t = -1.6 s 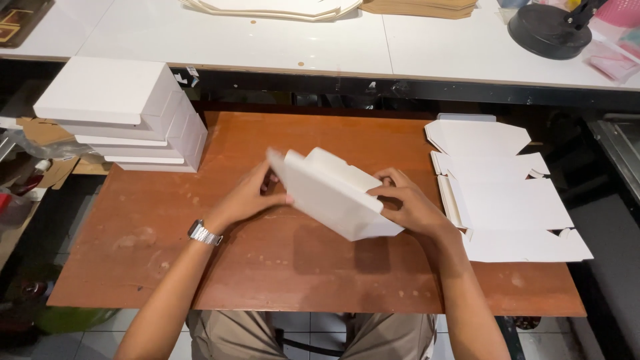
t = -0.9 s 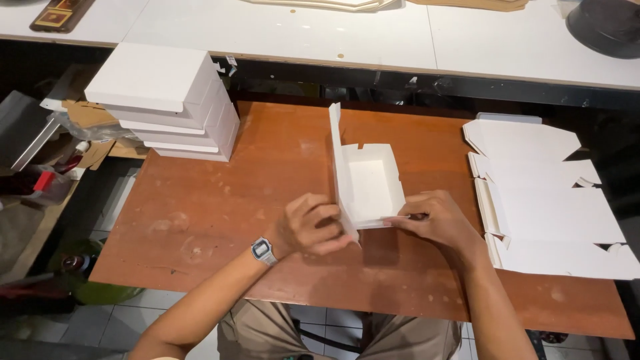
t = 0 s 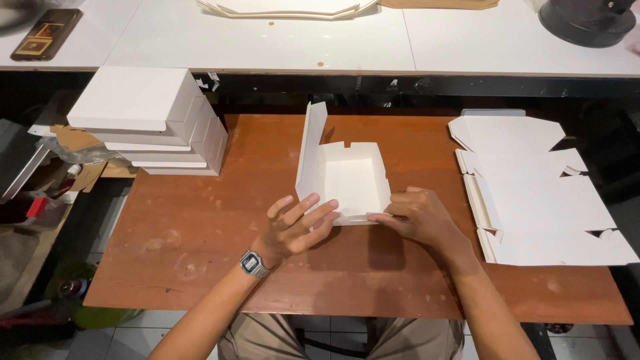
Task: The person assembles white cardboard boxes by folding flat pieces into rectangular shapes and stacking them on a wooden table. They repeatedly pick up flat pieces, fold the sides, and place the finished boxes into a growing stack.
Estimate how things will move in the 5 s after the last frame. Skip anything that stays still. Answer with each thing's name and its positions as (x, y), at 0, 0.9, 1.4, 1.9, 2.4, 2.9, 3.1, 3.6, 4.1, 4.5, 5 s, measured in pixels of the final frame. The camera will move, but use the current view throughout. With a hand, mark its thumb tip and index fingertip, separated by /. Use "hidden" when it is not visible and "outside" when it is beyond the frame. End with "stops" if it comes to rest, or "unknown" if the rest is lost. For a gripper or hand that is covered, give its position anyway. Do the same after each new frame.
white cardboard box: (346, 178) (346, 170) (353, 165) (364, 168) (363, 165) (366, 162) (367, 162) (367, 169) (363, 170) (353, 173) (350, 186)
left hand: (336, 213)/(330, 220) (327, 206)/(320, 206) (330, 203)/(326, 202) (340, 200)/(342, 208) (341, 200)/(336, 202) (359, 204)/(357, 205) (359, 203)/(359, 204) (350, 220)/(338, 221) (352, 212)/(315, 191) (309, 168)/(309, 170) (291, 161)/(299, 164)
right hand: (369, 216)/(392, 221) (363, 216)/(373, 218) (357, 218)/(361, 220) (357, 218)/(360, 219) (360, 213)/(359, 207) (354, 212)/(356, 212) (358, 211)/(361, 210) (362, 210)/(356, 198) (352, 222)/(342, 200) (428, 167)/(449, 145) (398, 181)/(424, 146)

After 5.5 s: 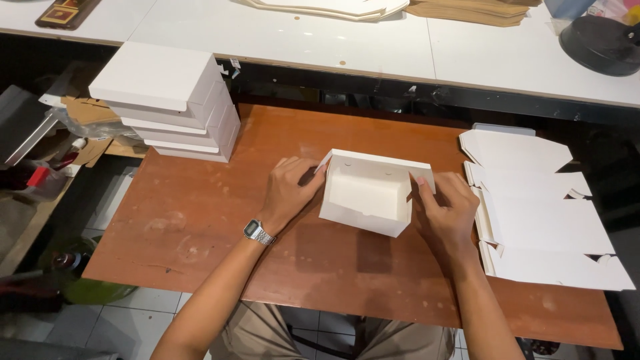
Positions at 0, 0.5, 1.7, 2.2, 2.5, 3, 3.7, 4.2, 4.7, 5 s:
white cardboard box: (371, 192) (368, 188) (367, 177) (365, 173) (366, 173) (366, 172) (370, 176) (376, 206) (371, 219) (373, 207)
left hand: (324, 168)/(323, 167) (323, 165)/(331, 157) (336, 175)/(329, 166) (341, 188)/(327, 158) (336, 204)/(334, 156) (336, 199)/(337, 159) (329, 171)/(328, 143) (353, 221)/(341, 156) (348, 219)/(348, 181) (349, 214)/(341, 167)
right hand: (415, 180)/(414, 180) (417, 180)/(418, 159) (406, 198)/(403, 172) (394, 212)/(402, 165) (396, 210)/(404, 167) (396, 209)/(401, 168) (387, 220)/(413, 165) (407, 223)/(422, 173) (402, 225)/(398, 185) (398, 223)/(416, 182)

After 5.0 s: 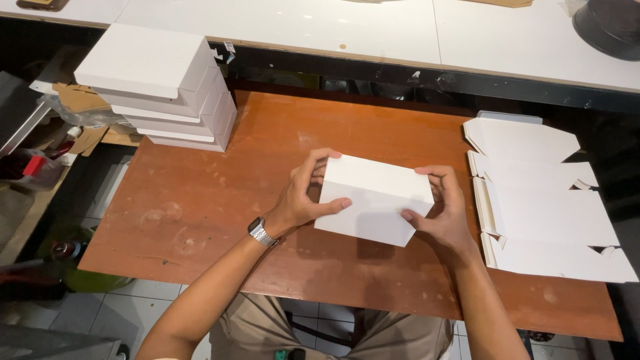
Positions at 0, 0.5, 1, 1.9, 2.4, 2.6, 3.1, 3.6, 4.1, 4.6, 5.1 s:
white cardboard box: (373, 198) (370, 201) (380, 165) (388, 173) (386, 155) (390, 167) (379, 159) (371, 164) (395, 147) (379, 190) (165, 26)
left hand: (349, 205)/(340, 156) (349, 199)/(344, 147) (352, 194)/(340, 135) (350, 187)/(343, 141) (346, 181)/(329, 142) (347, 182)/(334, 138) (350, 191)/(329, 136) (346, 192)/(340, 151) (365, 212)/(362, 177) (352, 204)/(358, 174) (160, 79)/(102, 16)
right hand: (399, 214)/(418, 172) (403, 203)/(401, 166) (386, 200)/(409, 148) (394, 197)/(423, 159) (402, 184)/(437, 137) (390, 187)/(426, 142) (388, 187)/(399, 160) (388, 193)/(391, 162) (417, 180)/(424, 154) (421, 169)/(396, 172) (434, 162)/(398, 170)

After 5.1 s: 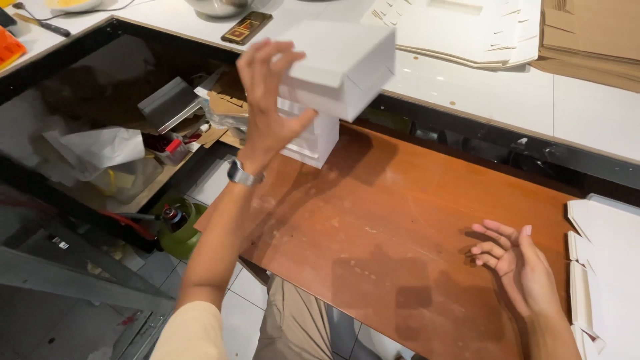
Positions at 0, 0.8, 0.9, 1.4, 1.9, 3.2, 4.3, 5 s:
white cardboard box: (335, 68) (294, 70) (296, 70) (290, 66) (291, 65) (287, 62) stops
white die-cut cardboard box blank: (612, 290) (612, 290) (612, 290) (612, 290) (612, 290) outside (446, 241) (447, 239)
left hand: (317, 101)/(302, 56) (320, 103)/(275, 52) (335, 106)/(278, 44) (318, 91)/(280, 60) (320, 89)/(282, 59) (422, 225)/(429, 203) (406, 190)/(411, 192) (412, 221)/(418, 215)
right hand: (526, 225)/(483, 223) (514, 227)/(477, 228) (514, 227)/(477, 229) (514, 226)/(478, 228) (510, 227)/(476, 229) (588, 281)/(606, 285) (501, 283)/(491, 271) (467, 258)/(476, 227)

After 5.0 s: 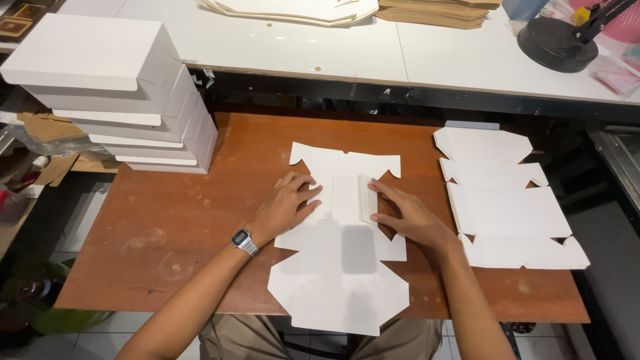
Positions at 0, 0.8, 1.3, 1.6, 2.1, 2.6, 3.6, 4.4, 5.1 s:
white die-cut cardboard box blank: (342, 230) (340, 230) (339, 238) (340, 241) (314, 220) (314, 205) (310, 203) (324, 228) (320, 230)
left hand: (317, 203)/(321, 194) (297, 161)/(297, 150) (303, 188)/(312, 162) (315, 199)/(314, 166) (336, 164)/(358, 153) (363, 223)/(368, 221) (362, 231)/(366, 226) (371, 227)/(371, 217) (358, 202)/(357, 200)
right hand: (372, 221)/(372, 188) (401, 170)/(405, 158) (388, 191)/(387, 169) (386, 194)/(385, 175) (386, 213)/(393, 211) (384, 215)/(386, 212) (376, 225)/(377, 226) (392, 188)/(400, 172) (386, 194)/(381, 187)

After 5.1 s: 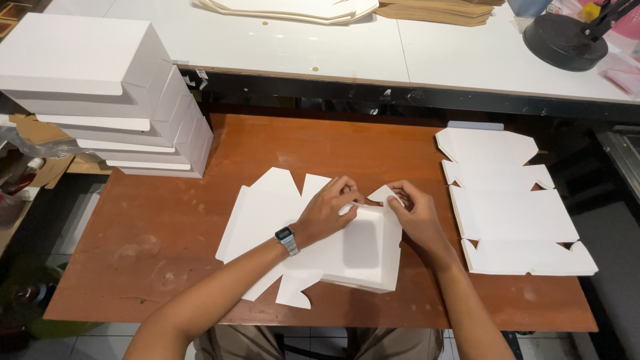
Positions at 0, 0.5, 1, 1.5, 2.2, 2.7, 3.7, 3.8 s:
white die-cut cardboard box blank: (318, 240) (320, 242) (317, 243) (317, 243) (314, 243) (343, 230) (372, 216) (372, 214)
left hand: (358, 207)/(357, 206) (362, 205)/(360, 203) (362, 206)/(361, 204) (361, 204)/(361, 204) (361, 202)/(366, 193) (310, 181)/(317, 155) (334, 234)/(305, 220) (332, 236)/(308, 228)
right hand: (387, 200)/(381, 192) (394, 201)/(387, 193) (387, 204)/(382, 199) (388, 198)/(383, 195) (381, 197)/(373, 195) (432, 175)/(420, 176) (392, 216)/(387, 210) (379, 250)/(373, 233)

